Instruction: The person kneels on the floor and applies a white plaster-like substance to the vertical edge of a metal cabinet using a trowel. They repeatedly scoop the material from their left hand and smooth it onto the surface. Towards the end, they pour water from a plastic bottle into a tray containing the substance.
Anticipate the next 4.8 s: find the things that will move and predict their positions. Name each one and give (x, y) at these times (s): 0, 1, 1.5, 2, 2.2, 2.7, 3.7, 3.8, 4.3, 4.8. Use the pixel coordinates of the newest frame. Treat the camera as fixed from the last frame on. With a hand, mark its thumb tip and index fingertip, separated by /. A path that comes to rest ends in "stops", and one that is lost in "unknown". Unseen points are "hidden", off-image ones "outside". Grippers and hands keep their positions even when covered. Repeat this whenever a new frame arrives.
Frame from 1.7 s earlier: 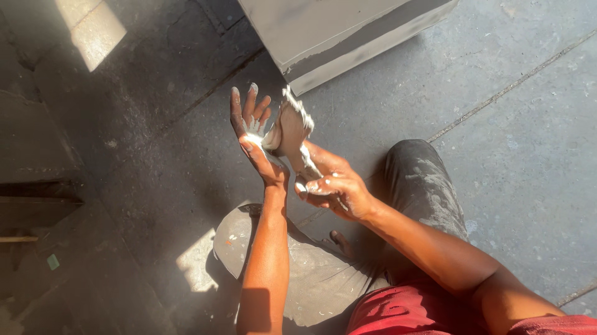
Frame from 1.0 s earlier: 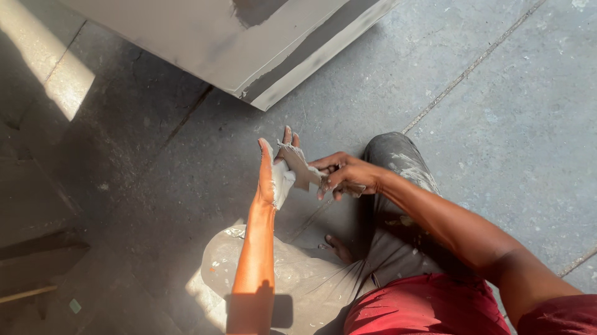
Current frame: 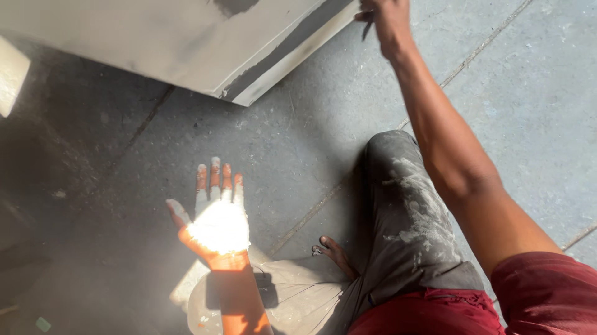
putty-coated metal scraper: (368, 20) (181, 230) (361, 76) (402, 11) (319, 44) (198, 183) (261, 165) (282, 171) outside (320, 134)
left hand: (166, 200)/(203, 166) (111, 267)/(94, 184) (127, 203)/(162, 149) (106, 245)/(136, 183) (97, 264)/(123, 201) (99, 233)/(114, 191) (148, 167)/(176, 112) (143, 165)/(175, 114) (144, 183)/(175, 136) (259, 139)/(260, 122)
right hand: (352, 5)/outside (217, 277)/(179, 225) (367, 114)/(364, 78) outside (320, 67)/(316, 23) (227, 207)/(195, 177) (291, 201)/(265, 162) (307, 194)/(282, 157) (399, 15)/outside (348, 154)/(321, 130)

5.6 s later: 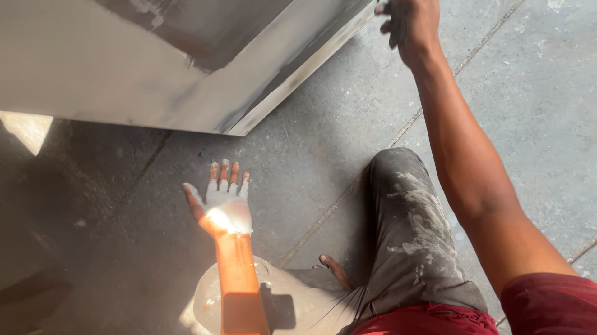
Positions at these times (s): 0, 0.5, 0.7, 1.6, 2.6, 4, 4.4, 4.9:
putty-coated metal scraper: (394, 26) (273, 83) (212, 123) (216, 206) outside (212, 231) (210, 217) (272, 179)
left hand: (182, 185)/(216, 165) (116, 250)/(148, 205) (113, 260)/(137, 218) (124, 237)/(128, 175) (130, 214)/(163, 171) (134, 228)/(135, 181) (111, 277)/(106, 204) (206, 178)/(240, 135)
right hand: outside (259, 102)/(284, 52) (190, 145)/(224, 107) (251, 240)/(226, 206) outside (240, 268)/(215, 232) (235, 253)/(211, 220) (298, 208)/(280, 180)

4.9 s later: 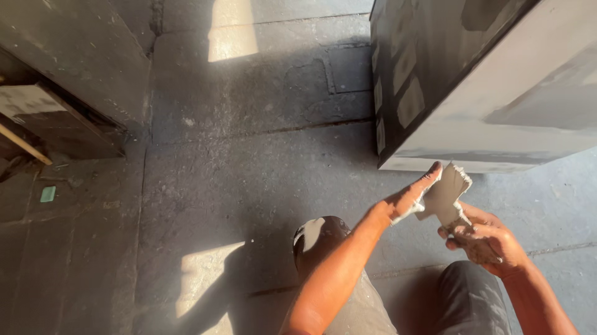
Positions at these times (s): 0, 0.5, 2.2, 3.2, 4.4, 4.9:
putty-coated metal scraper: (449, 203) (415, 261) (409, 150) (589, 201) (372, 184) (427, 200)
left hand: (425, 165)/(431, 163) (348, 138)/(367, 146) (293, 246)/(300, 232) (399, 211)/(394, 205) (294, 219)/(304, 181) (348, 193)/(378, 160)
right hand: (469, 232)/(441, 209) (460, 302)/(423, 278) (447, 159)/(416, 142) (571, 218)/(593, 199) (386, 201)/(370, 186) (461, 239)/(436, 208)

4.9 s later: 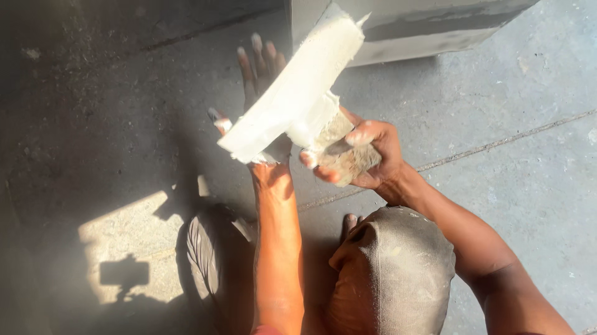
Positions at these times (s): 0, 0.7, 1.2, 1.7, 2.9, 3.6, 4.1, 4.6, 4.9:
putty-coated metal scraper: (303, 102) (298, 52) hidden hidden (297, 124) (298, 167) (442, 18) (267, 14) (126, 89)
left hand: (195, 115)/(234, 52) (116, 162)/(146, 109) (159, 158)/(190, 112) (238, 121)/(266, 100) (224, 103)/(232, 58) (244, 88)/(278, 97) (134, 130)/(182, 121) (29, 154)/(90, 126) (22, 93)/(12, 29)
right hand: (357, 153)/(320, 113) (341, 59)/(318, 39) unknown

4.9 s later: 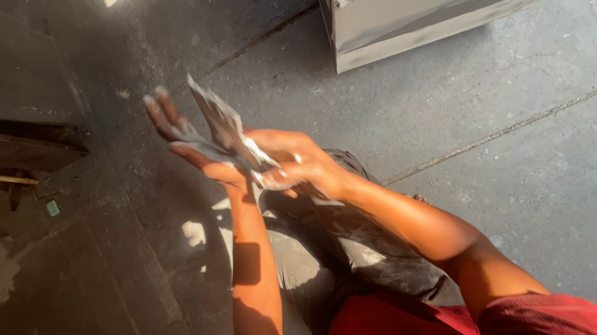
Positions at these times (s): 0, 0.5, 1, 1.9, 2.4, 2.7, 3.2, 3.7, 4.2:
putty-coated metal scraper: (233, 136) (312, 118) (243, 70) (331, 49) (366, 41) (251, 95) (348, 166) (389, 116) (383, 131)
left hand: (179, 153)/(156, 106) (145, 171)/(164, 93) (226, 174)/(240, 124) (160, 169)/(192, 114) (143, 222)/(167, 169) (144, 230)/(166, 177) (267, 104)/(280, 80) (391, 104)/(361, 52) (356, 106)/(359, 95)
right hand: (277, 180)/(239, 141) (340, 137)/(309, 128) (330, 73)/(299, 54) outside (354, 66)/(377, 18) (272, 131)/(263, 103) (387, 179)/(346, 162) (408, 152)/(381, 117) (414, 155)/(383, 128)

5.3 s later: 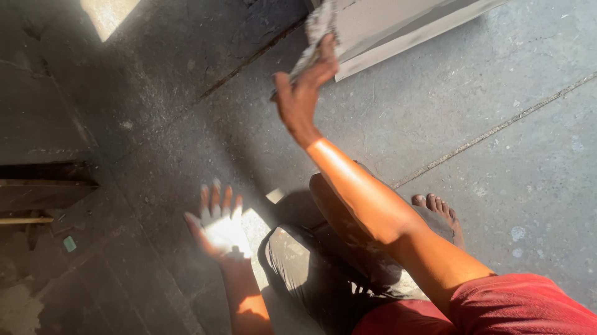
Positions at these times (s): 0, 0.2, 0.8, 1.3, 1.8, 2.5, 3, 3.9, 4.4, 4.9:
putty-coated metal scraper: (314, 45) (222, 116) (330, 131) (317, 93) (304, 54) (284, 252) (385, 122) (434, 58) (448, 104) (440, 160)
left hand: (186, 216)/(205, 188) (171, 180)/(163, 148) (157, 154)/(191, 64) (134, 203)/(173, 128) (133, 275)/(160, 205) (162, 226)/(147, 158) (300, 178)/(289, 49) (323, 176)/(329, 146) (386, 132)/(365, 102) (362, 85)/(370, 72)
right hand: (275, 69)/(333, 35) (245, 154)/(223, 101) (362, 167)/(339, 129) outside (298, 101)/(308, 56) (344, 267)/(280, 248) (420, 166)/(387, 108) (431, 95)/(435, 52) (465, 140)/(445, 104) (475, 167)/(448, 141)

